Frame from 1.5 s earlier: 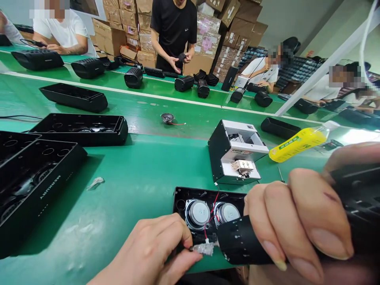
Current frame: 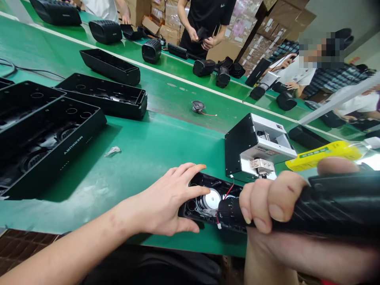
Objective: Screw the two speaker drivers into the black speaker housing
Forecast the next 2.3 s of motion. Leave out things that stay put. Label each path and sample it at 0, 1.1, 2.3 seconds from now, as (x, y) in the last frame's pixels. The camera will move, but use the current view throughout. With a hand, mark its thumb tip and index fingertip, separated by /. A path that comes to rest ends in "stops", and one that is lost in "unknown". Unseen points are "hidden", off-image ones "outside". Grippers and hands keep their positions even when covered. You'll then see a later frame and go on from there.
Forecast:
black electric screwdriver: (315, 210) (289, 199) (307, 213)
left hand: (197, 235)/(211, 192) (198, 231)/(213, 194) (201, 234)/(212, 205)

